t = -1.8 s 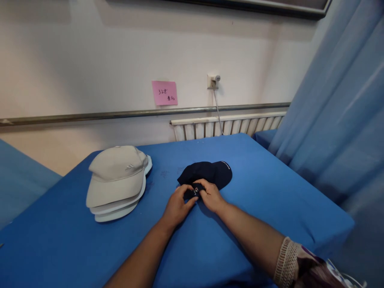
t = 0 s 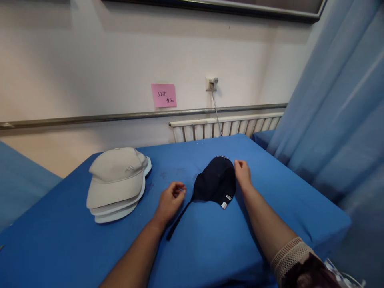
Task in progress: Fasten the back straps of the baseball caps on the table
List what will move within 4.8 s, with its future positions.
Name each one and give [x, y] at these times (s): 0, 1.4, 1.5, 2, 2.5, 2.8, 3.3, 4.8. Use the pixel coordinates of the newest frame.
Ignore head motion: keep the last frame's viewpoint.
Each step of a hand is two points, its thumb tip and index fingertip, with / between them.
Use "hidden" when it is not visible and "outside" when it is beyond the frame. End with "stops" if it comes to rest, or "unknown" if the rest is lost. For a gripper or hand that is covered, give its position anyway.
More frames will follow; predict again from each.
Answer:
navy baseball cap: [216, 182] [197, 167] [194, 168] [157, 170] [114, 172] stops
left hand: [184, 192]/[184, 188] [196, 186]/[195, 184] [192, 185]/[191, 184] unknown
right hand: [235, 161]/[235, 162] [200, 187]/[201, 176] [194, 194]/[193, 181] [197, 189]/[194, 188] [200, 188]/[196, 187] [196, 192]/[193, 189] [197, 193]/[193, 190] [223, 135]/[208, 155]

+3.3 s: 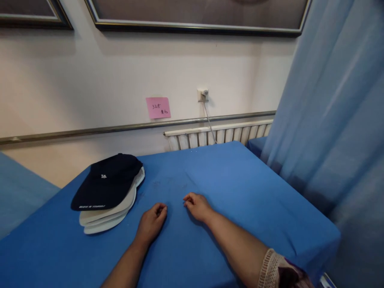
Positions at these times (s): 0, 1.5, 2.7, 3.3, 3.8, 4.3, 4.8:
left hand: [169, 207]/[168, 210] [129, 159]/[147, 176] [146, 163]/[157, 179] [150, 166]/[160, 183] [160, 180]/[162, 191] [127, 215]/[127, 212] [87, 208]/[75, 214]
right hand: [186, 203]/[182, 200] [205, 148]/[193, 166] [207, 152]/[197, 168] [202, 154]/[195, 171] [189, 170]/[188, 185] [192, 209]/[187, 214] [194, 202]/[190, 202]

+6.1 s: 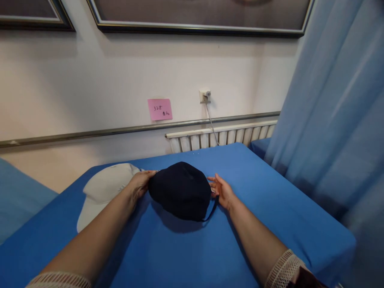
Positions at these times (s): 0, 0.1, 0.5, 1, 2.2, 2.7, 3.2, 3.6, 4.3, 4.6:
left hand: [161, 173]/[158, 173] [165, 170]/[161, 169] [173, 161]/[172, 159] [182, 208]/[180, 198] [187, 235]/[193, 228] [179, 216]/[181, 218] [167, 212]/[168, 215] [178, 215]/[179, 219] [180, 217]/[182, 219] [176, 206]/[175, 210]
right hand: [215, 174]/[207, 180] [208, 179]/[206, 184] [202, 193]/[205, 193] [206, 199]/[206, 196] [198, 224]/[192, 215] [202, 219]/[192, 216] [195, 212]/[193, 210] [198, 215]/[193, 213] [198, 216]/[193, 213] [198, 215]/[188, 214]

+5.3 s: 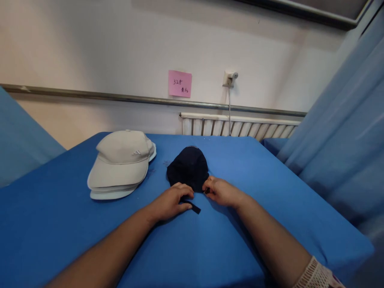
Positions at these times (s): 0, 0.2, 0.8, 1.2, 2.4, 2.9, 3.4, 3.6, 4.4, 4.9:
left hand: [192, 206]/[194, 200] [191, 208]/[194, 204] [190, 191]/[190, 194] [191, 192]/[191, 194] [193, 189]/[190, 196] [194, 190]/[191, 198] [196, 192]/[195, 200] [196, 191]/[195, 196] [196, 201]/[197, 190] [195, 195]/[196, 190]
right hand: [209, 195]/[203, 192] [209, 195]/[203, 193] [211, 195]/[202, 194] [209, 195]/[202, 195] [202, 187]/[202, 181] [200, 191]/[200, 185] [197, 195]/[196, 189] [195, 195]/[195, 190] [195, 194]/[194, 191] [197, 191]/[198, 188]

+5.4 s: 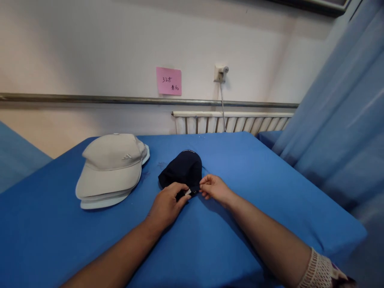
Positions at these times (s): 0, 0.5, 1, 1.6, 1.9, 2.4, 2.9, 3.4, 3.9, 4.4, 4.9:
right hand: [200, 187]/[201, 186] [192, 194]/[194, 189] [197, 180]/[200, 188] [197, 189]/[192, 194] [191, 194]/[192, 193] [189, 192]/[191, 188] [193, 184]/[194, 190] [191, 187]/[197, 191] [195, 184]/[199, 188] [195, 183]/[203, 190] [197, 182]/[203, 189]

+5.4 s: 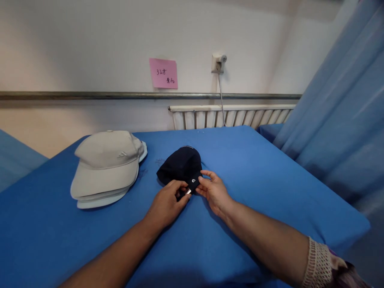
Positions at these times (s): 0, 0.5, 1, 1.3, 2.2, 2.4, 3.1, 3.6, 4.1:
navy baseball cap: [180, 166] [177, 166] [177, 170] [177, 170] [177, 171] [178, 169] [180, 173] stops
left hand: [189, 194]/[189, 188] [181, 186]/[184, 179] [179, 180]/[180, 188] [181, 183]/[181, 185] [185, 193]/[190, 192] [185, 195]/[192, 193] [189, 199]/[189, 201] [192, 201]/[191, 198] [191, 196]/[188, 199]
right hand: [198, 176]/[202, 173] [195, 179]/[197, 174] [191, 184]/[190, 179] [191, 190]/[188, 181] [192, 194]/[193, 195] [194, 198]/[191, 197] [197, 199]/[194, 203] [197, 191]/[204, 188] [198, 195]/[200, 194]

